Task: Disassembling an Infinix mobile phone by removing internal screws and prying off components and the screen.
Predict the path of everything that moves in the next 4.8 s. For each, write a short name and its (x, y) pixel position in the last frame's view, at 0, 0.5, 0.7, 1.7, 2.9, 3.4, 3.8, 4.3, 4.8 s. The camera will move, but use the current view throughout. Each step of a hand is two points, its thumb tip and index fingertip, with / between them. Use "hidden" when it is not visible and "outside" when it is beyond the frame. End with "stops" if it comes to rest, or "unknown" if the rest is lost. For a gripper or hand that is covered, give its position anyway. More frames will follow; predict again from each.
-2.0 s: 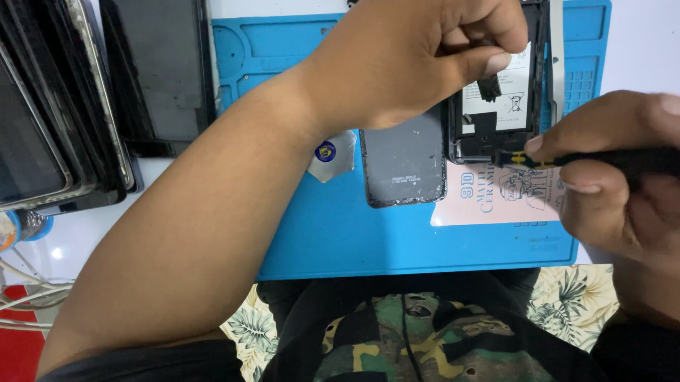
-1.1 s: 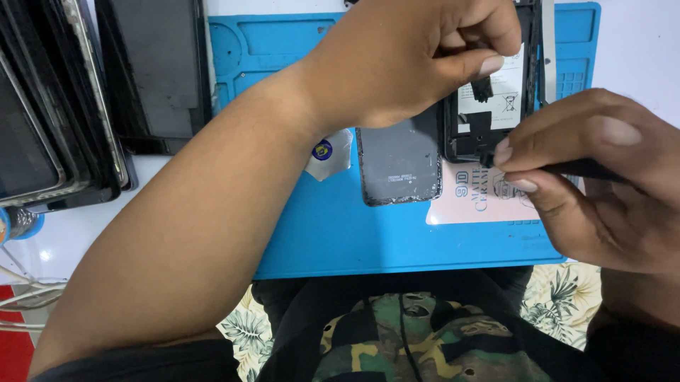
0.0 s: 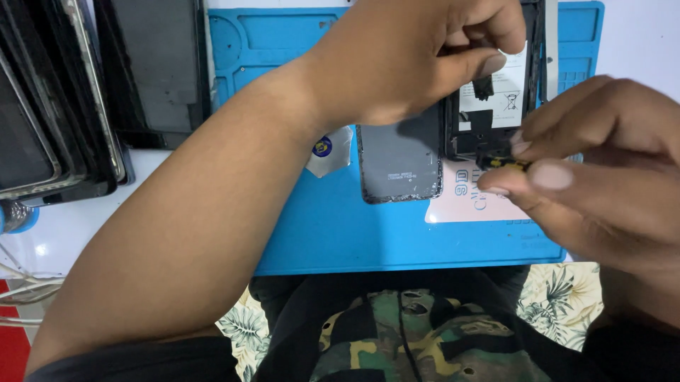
black and yellow screwdriver: (521, 166) (521, 170) (528, 175) (543, 177) (546, 176) (574, 151) (511, 143) (434, 147) (535, 88)
left hand: (499, 57)/(485, 63) (500, 57)/(491, 63) (501, 55)/(496, 62) (505, 56)/(511, 57) (503, 55)/(506, 60) (506, 54)/(506, 63) (503, 55)/(507, 61) (505, 57)/(503, 65) (504, 56)/(508, 49)
right hand: (493, 200)/(523, 174) (500, 193)/(525, 184) (530, 211)/(510, 180) (505, 203)/(555, 195) (507, 201)/(588, 179) (541, 172)/(673, 114) (501, 176)/(546, 72) (457, 169)/(446, 112) (514, 99)/(613, 2)

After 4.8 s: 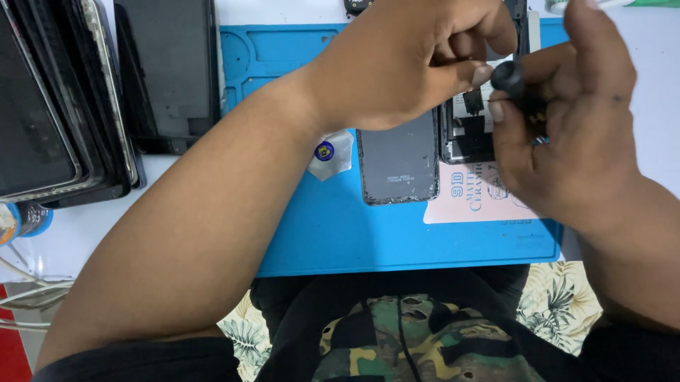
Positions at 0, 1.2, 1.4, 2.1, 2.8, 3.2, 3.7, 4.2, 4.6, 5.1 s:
black phone with exposed battery: (476, 90) (476, 90) (476, 90) (476, 90) (495, 70) (517, 84) (678, 135) (423, 26) (435, 26) (444, 27)
black and yellow screwdriver: (521, 95) (460, 213) (457, 209) (602, 102) (641, 92) (674, 103) outside (624, 51) (587, 24) (587, 24)
curved metal tweezers: (534, 37) (534, 37) (534, 37) (534, 37) (534, 37) (534, 37) (534, 37) (534, 37) (541, 56) (635, 35)
small black and silver phone component: (473, 101) (472, 54) (414, 104) hidden hidden hidden hidden (413, 117) hidden hidden
left hand: (491, 66)/(493, 59) (474, 13)/(450, 42) (428, 56)/(454, 58) (427, 100)/(415, 99) (435, 94)/(406, 107) (446, 86)/(412, 101) (665, 13)/(618, 71) outside outside (457, 3)/outside
right hand: (502, 106)/(585, 18) (437, 208)/(422, 169) (436, 208)/(423, 161) (538, 81)/(547, 36) (539, 73)/(513, 61) (537, 79)/(535, 90) outside/(628, 79) (579, 60)/outside (523, 83)/(551, 83) (623, 44)/(604, 51)

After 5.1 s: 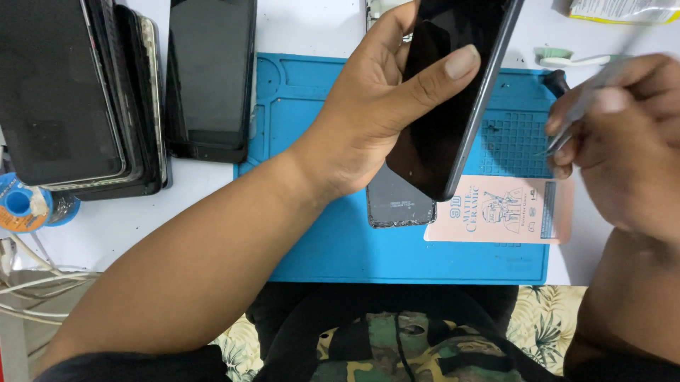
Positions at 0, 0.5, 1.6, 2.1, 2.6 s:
black phone with exposed battery: (453, 85) (437, 59) (470, 67) (468, 61) (487, 62)
curved metal tweezers: (584, 104) (545, 107) (570, 109) (562, 111) (594, 105)
left hand: (461, 66)/(467, 19) (453, 60)/(457, 15) (471, 90)/(453, 16) (469, 92)/(449, 10) (478, 99)/(455, 29)
right hand: (591, 103)/(576, 106) (548, 148)/(550, 123) (564, 158)/(559, 131) (530, 153)/(530, 143) (514, 171)/(517, 153)

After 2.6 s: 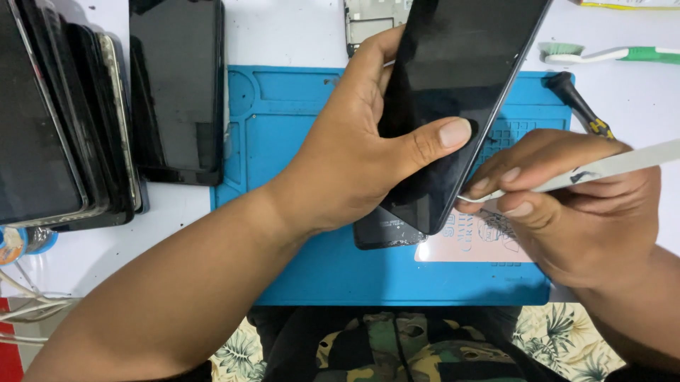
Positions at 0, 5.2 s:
right hand: (504, 202)/(508, 181) (421, 192)/(399, 174)

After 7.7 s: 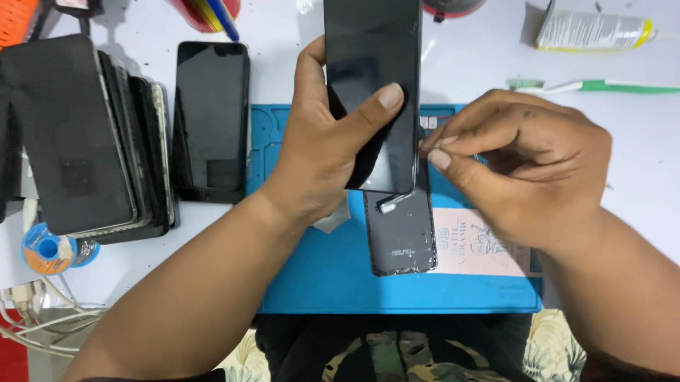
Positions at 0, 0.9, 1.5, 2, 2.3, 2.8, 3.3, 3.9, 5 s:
black phone with exposed battery: (373, 85) (381, 65) (399, 66) (390, 71) (378, 69) (357, 66) (349, 66) (375, 80) (393, 82)
black SIM tray with card: hidden hidden hidden hidden (415, 153) (421, 148) (400, 220) stops
left hand: (390, 94)/(357, 37) (395, 94)/(357, 22) (393, 92)/(372, 17) (387, 85)/outside (376, 80)/(355, 0) (353, 60)/outside (342, 54)/outside (381, 82)/(354, 3) (399, 103)/(362, 6)
right hand: (433, 152)/(445, 157) (446, 163)/(432, 150) (445, 156)/(443, 167) (443, 152)/(446, 168) (428, 150)/(425, 141) (447, 144)/(423, 135) (419, 220)/(412, 217) (413, 168)/(412, 109) (428, 142)/(424, 133)

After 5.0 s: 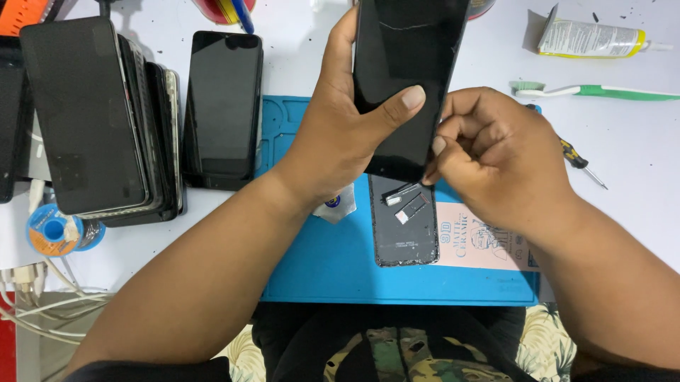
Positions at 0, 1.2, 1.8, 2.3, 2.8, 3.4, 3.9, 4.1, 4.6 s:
black phone with exposed battery: (409, 76) (438, 109) (429, 129) (418, 177) (410, 189) (434, 75) (366, 71) (367, 81) (402, 93)
left hand: (418, 95)/(383, 4) (433, 131)/(431, 27) (420, 157)/(449, 49) (412, 208)/(454, 106) (397, 219)/(439, 125) (351, 17)/(379, 8) (379, 60)/(321, 4) (394, 72)/outside (414, 96)/outside
right hand: (439, 137)/(435, 129) (502, 85)/(515, 19) (537, 94)/(503, 69) (508, 174)/(460, 102) (503, 172)/(453, 128) (550, 68)/(532, 44) (448, 141)/(442, 108) (441, 159)/(433, 97) (449, 141)/(436, 136)

